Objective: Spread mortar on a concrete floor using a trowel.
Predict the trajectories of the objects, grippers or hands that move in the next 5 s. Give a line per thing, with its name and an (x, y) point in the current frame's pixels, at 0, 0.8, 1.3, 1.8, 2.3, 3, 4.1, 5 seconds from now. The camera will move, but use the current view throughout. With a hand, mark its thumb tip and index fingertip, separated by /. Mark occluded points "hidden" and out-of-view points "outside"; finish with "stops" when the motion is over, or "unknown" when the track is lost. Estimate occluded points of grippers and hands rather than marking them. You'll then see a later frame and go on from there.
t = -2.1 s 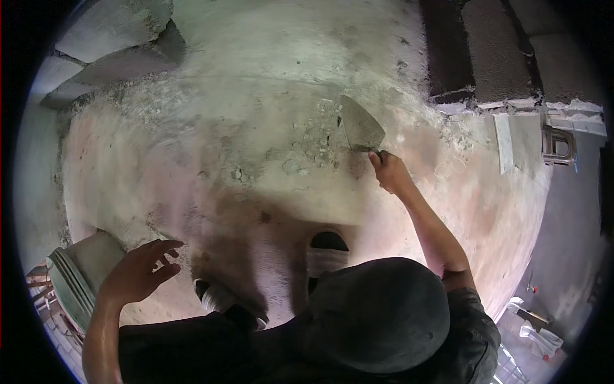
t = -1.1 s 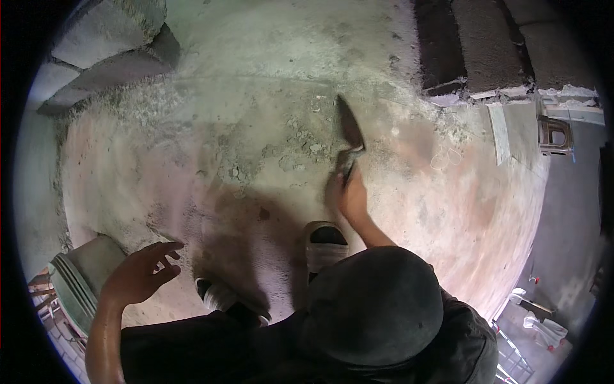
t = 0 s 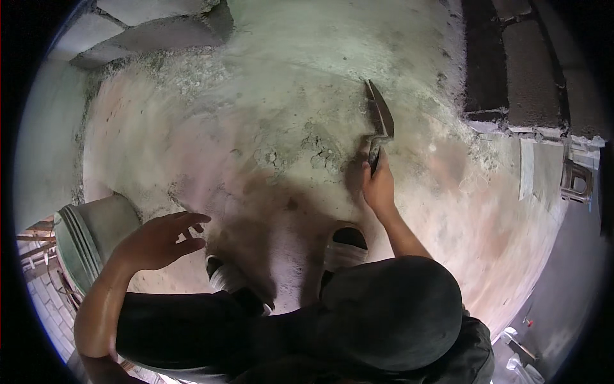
pointed metal trowel: (382, 115) (364, 73) (353, 71) (353, 66) (353, 59) (352, 73) (303, 89) (307, 44)
left hand: (201, 242)/(203, 218) (201, 243)/(199, 218) (197, 243)/(195, 218) (198, 240)/(198, 217) (197, 238)/(197, 217) (196, 239)/(196, 217) (187, 255)/(186, 232) (186, 259)/(186, 238)
right hand: (362, 163)/(376, 146) (367, 108)/(370, 116) (363, 93)/(365, 109) (364, 89)/(367, 100) (359, 88)/(361, 99) (366, 101)/(365, 111) (336, 93)/(344, 103) (328, 58)/(336, 68)

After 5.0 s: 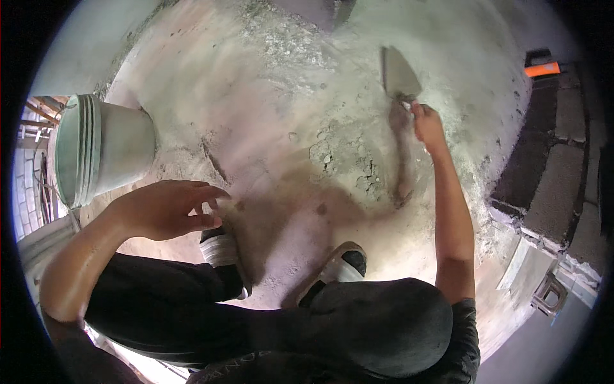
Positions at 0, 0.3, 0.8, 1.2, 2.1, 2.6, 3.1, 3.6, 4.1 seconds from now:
pointed metal trowel: (401, 78) (380, 84) (366, 111) (400, 207) (356, 157) (333, 145) (374, 205) (336, 142) (315, 121)
left hand: (218, 220)/(222, 197) (213, 228)/(218, 205) (213, 218)/(217, 194) (229, 214)/(243, 192) (228, 216)/(236, 192) (216, 212)/(220, 189) (203, 218)/(210, 196) (187, 216)/(187, 196) (202, 202)/(202, 183)
right hand: (413, 101)/(413, 112) (399, 104)/(404, 115) (393, 132)/(401, 134) (391, 240)/(389, 244) (345, 199)/(359, 193) (337, 190)/(351, 176) (409, 221)/(408, 203) (377, 157)/(374, 140) (362, 129)/(362, 116)

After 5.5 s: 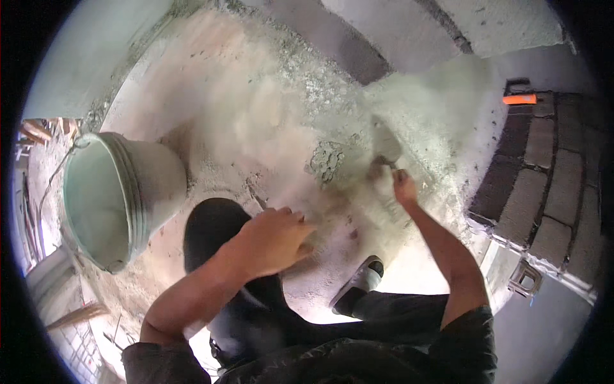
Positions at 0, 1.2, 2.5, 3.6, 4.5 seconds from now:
pointed metal trowel: (386, 144) (380, 134) (402, 125) (373, 110) (366, 119)
left hand: (314, 250)/(312, 227) (330, 161)/(324, 152) (319, 157)/(313, 146) (311, 157)/(306, 147) (306, 156)/(302, 145)
right hand: (390, 167)/(395, 171) (382, 160)/(378, 168) (393, 147)/(390, 158) (370, 122)/(361, 131) (372, 133)/(364, 144)

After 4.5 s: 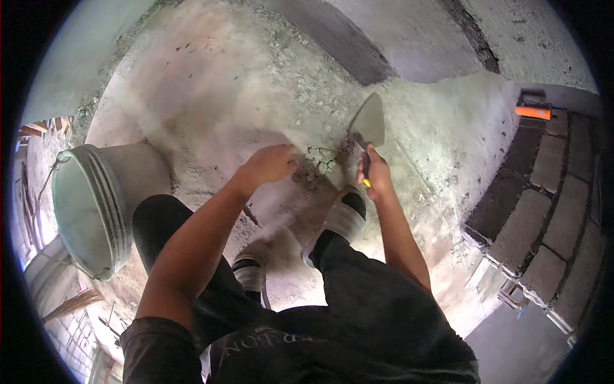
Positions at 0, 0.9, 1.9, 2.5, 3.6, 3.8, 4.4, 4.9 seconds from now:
pointed metal trowel: (368, 125) (358, 133) (358, 118) (351, 73) (344, 66) (343, 70) (342, 79) (358, 131)
right hand: (373, 142)/(363, 152) (364, 163)/(366, 176) (357, 154)/(366, 156) (361, 106)/(371, 105) (359, 101)/(373, 101) (357, 105)/(371, 106) (356, 109)/(370, 110) (361, 157)/(359, 166)

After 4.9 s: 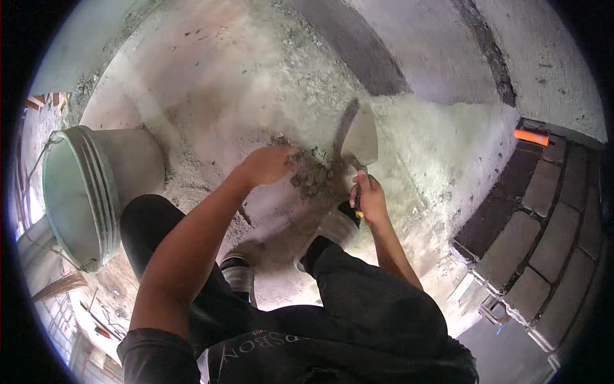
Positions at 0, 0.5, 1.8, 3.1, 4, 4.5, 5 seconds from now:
pointed metal trowel: (361, 140) (355, 137) (324, 115) (330, 103) (315, 108) (281, 132) (296, 106)
left hand: (294, 162)/(292, 148) (292, 163)/(290, 151) (280, 114)/(277, 110) (256, 143)/(257, 134) (261, 139)/(261, 131) (253, 156)/(252, 148) (260, 156)/(261, 148)
right hand: (362, 167)/(358, 175) (350, 157)/(347, 164) (349, 140)/(360, 141) (357, 130)/(368, 121) (354, 129)/(367, 121) (320, 145)/(330, 134) (320, 130)/(332, 122)

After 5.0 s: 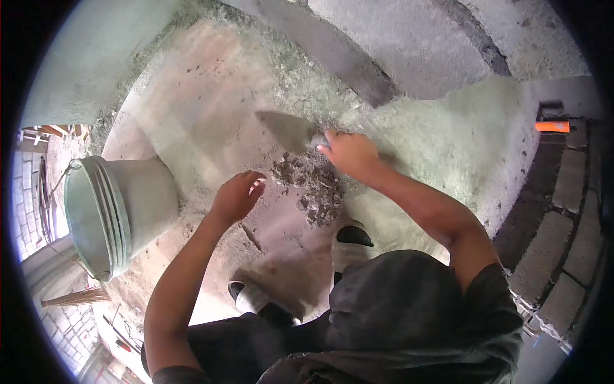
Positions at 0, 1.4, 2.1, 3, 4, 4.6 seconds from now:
pointed metal trowel: (290, 131) (313, 117) (311, 118) (317, 107) (268, 100) (282, 100)
right hand: (317, 151)/(329, 142) (334, 140)/(348, 133) (340, 139)/(354, 132) (338, 128)/(353, 120) (284, 118)/(298, 108) (304, 115)/(319, 109)

